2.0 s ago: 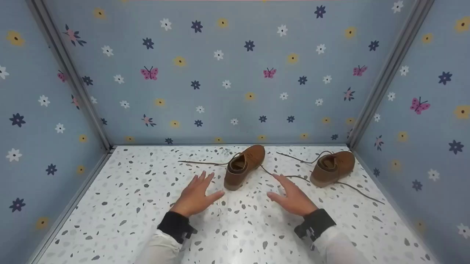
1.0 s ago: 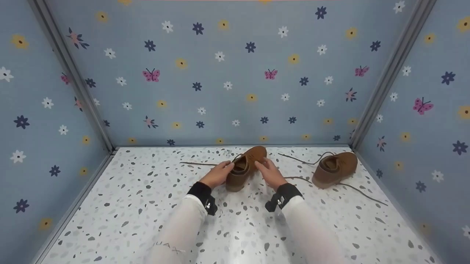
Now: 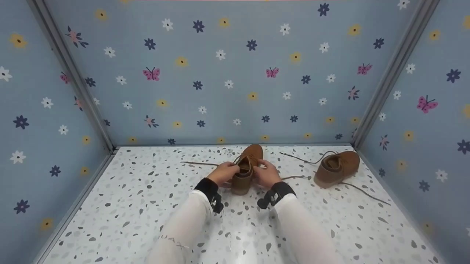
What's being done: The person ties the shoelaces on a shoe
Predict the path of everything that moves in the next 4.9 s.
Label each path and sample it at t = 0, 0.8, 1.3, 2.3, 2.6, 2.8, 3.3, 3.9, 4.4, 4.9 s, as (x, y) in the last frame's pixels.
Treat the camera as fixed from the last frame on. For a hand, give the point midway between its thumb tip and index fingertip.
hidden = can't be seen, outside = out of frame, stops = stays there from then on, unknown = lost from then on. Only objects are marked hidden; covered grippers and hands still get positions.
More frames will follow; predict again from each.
brown suede shoe: (247, 169) (250, 188) (250, 192) (251, 197) (250, 197) (249, 199) (246, 203) stops
brown shoelace: (248, 158) (249, 174) (249, 179) (250, 184) (250, 184) (249, 185) (246, 189) stops
left hand: (233, 165) (242, 183) (242, 192) (237, 191) (235, 189) (236, 194) (233, 199) (221, 191) (221, 191) (218, 194)
right hand: (249, 159) (254, 174) (254, 181) (255, 185) (255, 186) (254, 187) (251, 192) (258, 189) (274, 185) (277, 185)

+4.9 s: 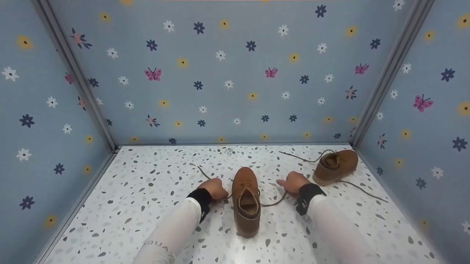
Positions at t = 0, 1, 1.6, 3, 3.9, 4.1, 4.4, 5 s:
left hand: (218, 191) (217, 192) (219, 194) (218, 180) (222, 165) (226, 168) (228, 171) (234, 164)
right hand: (276, 183) (281, 191) (281, 193) (278, 183) (276, 175) (275, 176) (276, 174) (277, 168)

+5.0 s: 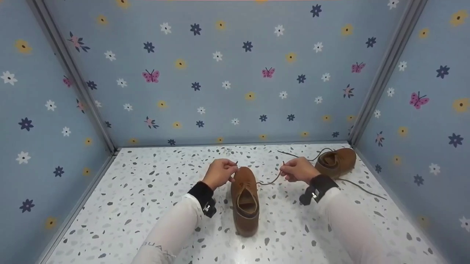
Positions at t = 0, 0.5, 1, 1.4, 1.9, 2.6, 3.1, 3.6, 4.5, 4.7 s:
brown shoelace: (246, 184) (252, 182) (254, 180) (255, 179) (255, 176) (254, 170) (252, 177) stops
left hand: (232, 164) (240, 163) (244, 164) (242, 170) (241, 172) (248, 177) stops
right hand: (275, 167) (277, 160) (278, 149) (273, 145) (268, 141) (252, 135) (252, 145) (260, 167) (251, 185) (252, 185)

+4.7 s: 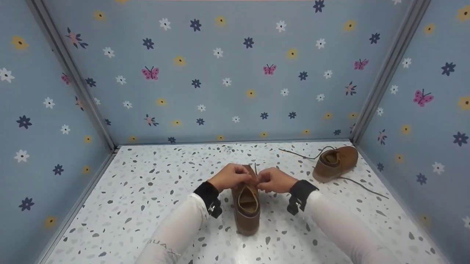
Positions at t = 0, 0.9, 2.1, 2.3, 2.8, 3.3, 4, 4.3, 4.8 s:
brown shoelace: (254, 179) (257, 177) (256, 167) (254, 165) (253, 164) (253, 166) (247, 176) (247, 178) (246, 180)
right hand: (253, 183) (269, 175) (276, 167) (270, 166) (263, 164) (257, 161) (247, 170) (244, 177) (246, 182)

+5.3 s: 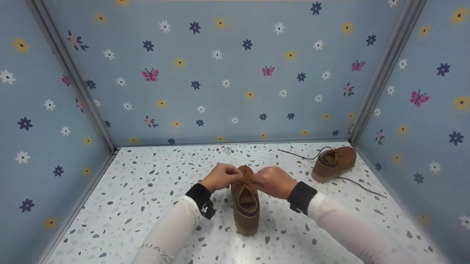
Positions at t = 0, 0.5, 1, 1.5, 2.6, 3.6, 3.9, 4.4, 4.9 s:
left hand: (238, 173) (236, 175) (235, 180) stops
right hand: (247, 181) (248, 184) (257, 172) (253, 168) (241, 177) (240, 176) (239, 178) (240, 168) (263, 142)

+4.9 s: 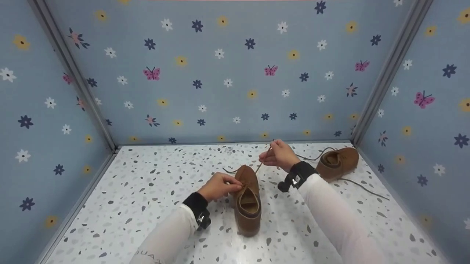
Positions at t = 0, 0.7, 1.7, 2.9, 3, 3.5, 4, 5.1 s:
left hand: (236, 183) (235, 173) (227, 165) (229, 158) (229, 157) (225, 158) (226, 162) (225, 171)
right hand: (265, 142) (264, 150) (259, 156) (260, 155) (259, 154) (256, 152) (263, 155) (273, 160)

